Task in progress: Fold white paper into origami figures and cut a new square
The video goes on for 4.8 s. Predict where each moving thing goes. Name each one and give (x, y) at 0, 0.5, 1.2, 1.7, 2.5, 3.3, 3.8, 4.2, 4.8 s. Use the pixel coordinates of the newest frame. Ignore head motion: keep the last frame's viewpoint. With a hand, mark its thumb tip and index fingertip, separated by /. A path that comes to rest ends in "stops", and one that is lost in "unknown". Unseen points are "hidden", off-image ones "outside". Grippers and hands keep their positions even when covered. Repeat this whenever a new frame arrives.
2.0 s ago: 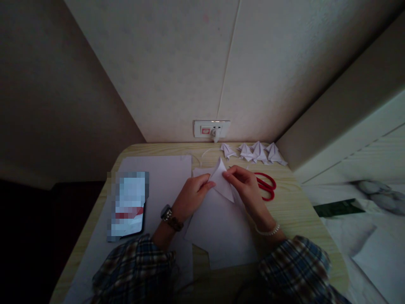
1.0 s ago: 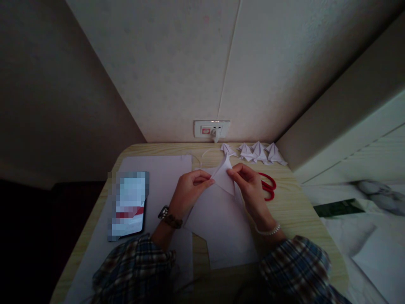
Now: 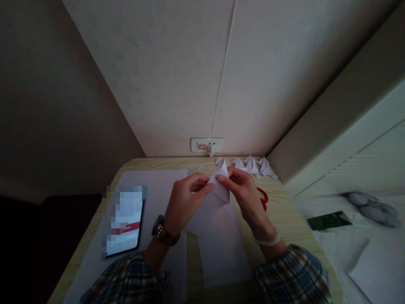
white paper sheet with diagonal fold: (215, 194) (234, 158) (230, 161) (228, 162) (228, 166) (220, 178) (217, 180) (215, 179) (202, 173)
left hand: (216, 184)/(213, 186) (223, 151)/(222, 154) (220, 154)/(222, 153) (221, 153)/(226, 152) (222, 153)/(226, 154) (212, 163)/(225, 167) (212, 165)/(222, 175) (209, 167)/(218, 174) (200, 150)/(204, 159)
right hand: (217, 176)/(225, 184) (240, 127)/(244, 141) (231, 135)/(234, 146) (228, 136)/(239, 152) (221, 141)/(233, 157) (229, 140)/(234, 155) (230, 136)/(233, 145) (239, 129)/(231, 144) (217, 150)/(221, 155)

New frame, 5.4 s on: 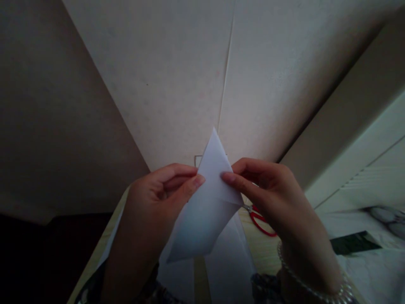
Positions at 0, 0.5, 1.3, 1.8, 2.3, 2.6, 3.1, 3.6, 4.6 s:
white paper sheet with diagonal fold: (206, 203) (207, 206) (199, 196) (226, 249) (230, 201) (227, 231) (216, 219) (217, 233) (213, 235)
left hand: (206, 179)/(205, 182) (203, 180)/(204, 186) (190, 173)/(189, 175) (233, 206)/(238, 222) (224, 189)/(235, 191) (218, 186)/(225, 185) (212, 183)/(211, 180) (218, 184)/(213, 184) (201, 173)/(192, 192)
right hand: (219, 175)/(226, 190) (221, 169)/(230, 185) (223, 176)/(225, 188) (252, 209)/(245, 143) (239, 172)/(246, 161) (229, 178)/(234, 169) (218, 190)/(225, 200) (218, 197)/(226, 208) (211, 203)/(221, 213)

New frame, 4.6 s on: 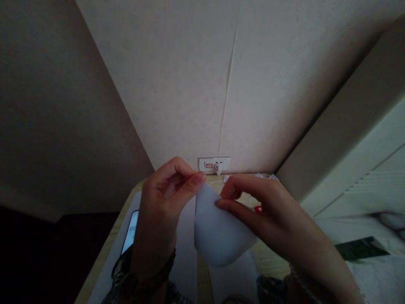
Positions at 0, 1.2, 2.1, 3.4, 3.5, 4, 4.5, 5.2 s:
white paper sheet with diagonal fold: (218, 230) (230, 190) (221, 188) (226, 167) (226, 169) (222, 160) (229, 122) (209, 148)
left hand: (207, 173)/(199, 190) (206, 184)/(208, 196) (205, 166)/(186, 144) (201, 167)/(202, 146) (201, 171)/(200, 144) (205, 190)/(198, 146) (213, 183)/(213, 151) (213, 176)/(211, 167)
right hand: (215, 201)/(225, 210) (240, 172)/(246, 185) (233, 187)/(221, 193) (252, 181)/(228, 186) (252, 180)/(228, 185) (247, 180)/(235, 185) (237, 172)/(251, 153) (223, 183)/(230, 191)

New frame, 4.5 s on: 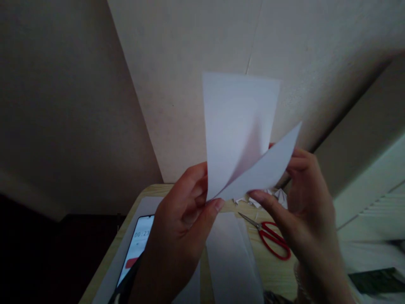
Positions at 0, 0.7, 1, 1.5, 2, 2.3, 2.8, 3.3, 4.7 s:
white paper sheet with diagonal fold: (244, 139) (222, 161) (217, 162) (212, 171) (224, 187) (234, 184) (230, 200) (225, 205) (231, 219)
left hand: (227, 196)/(229, 166) (226, 188)/(224, 179) (225, 185)/(218, 180) (220, 189)/(210, 180) (205, 189)/(218, 169) (206, 190)/(219, 189) (204, 190)/(216, 193) (210, 192)/(212, 190) (218, 202)/(226, 205)
right hand: (249, 187)/(263, 169) (235, 196)/(241, 204) (240, 194)/(244, 214) (234, 197)/(238, 212) (253, 191)/(255, 200) (263, 192)/(263, 196) (267, 193)/(261, 199) (270, 184)/(271, 197) (251, 190)/(249, 202)

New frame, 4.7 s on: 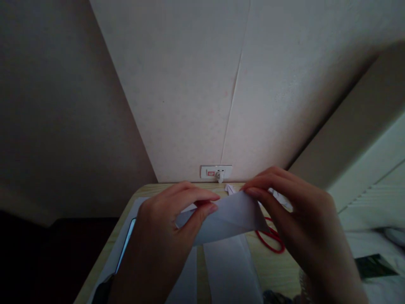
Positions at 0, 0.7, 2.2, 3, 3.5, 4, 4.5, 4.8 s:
white paper sheet with diagonal fold: (225, 219) (223, 217) (228, 223) (215, 227) (226, 221) (244, 233) (222, 195) (213, 162)
left hand: (211, 202)/(219, 204) (213, 201)/(222, 207) (217, 207)/(227, 208) (202, 192)/(204, 204) (212, 204)/(210, 209) (233, 227)/(231, 230) (219, 201)/(214, 193) (197, 176)/(186, 167)
right hand: (244, 188)/(242, 201) (235, 189)/(236, 205) (229, 197)/(244, 218) (236, 193)/(239, 210) (253, 181)/(258, 206) (236, 191)/(244, 207) (264, 174)/(255, 176) (252, 182)/(259, 161)

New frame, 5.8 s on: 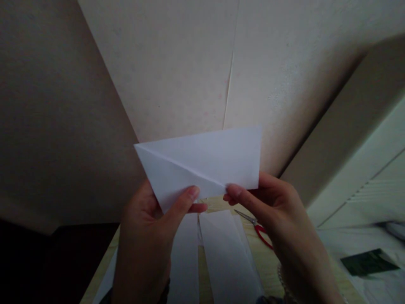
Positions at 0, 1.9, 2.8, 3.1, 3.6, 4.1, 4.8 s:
white paper sheet with diagonal fold: (204, 165) (205, 165) (188, 156) (188, 157) (193, 155) (166, 153) (176, 153)
red-handled scissors: (258, 226) (258, 226) (258, 226) (258, 226) (260, 227) (261, 227) (262, 240)
left hand: (199, 183)/(187, 180) (183, 183)/(179, 179) (208, 179)/(196, 178) (207, 179)/(196, 177) (223, 186)/(213, 181) (197, 183)/(184, 183) (198, 185)/(188, 194)
right hand: (223, 186)/(224, 191) (228, 188)/(226, 186) (221, 186)/(222, 192) (222, 192)/(224, 179) (219, 190)/(215, 195) (266, 225)/(262, 224) (263, 257)/(249, 237)

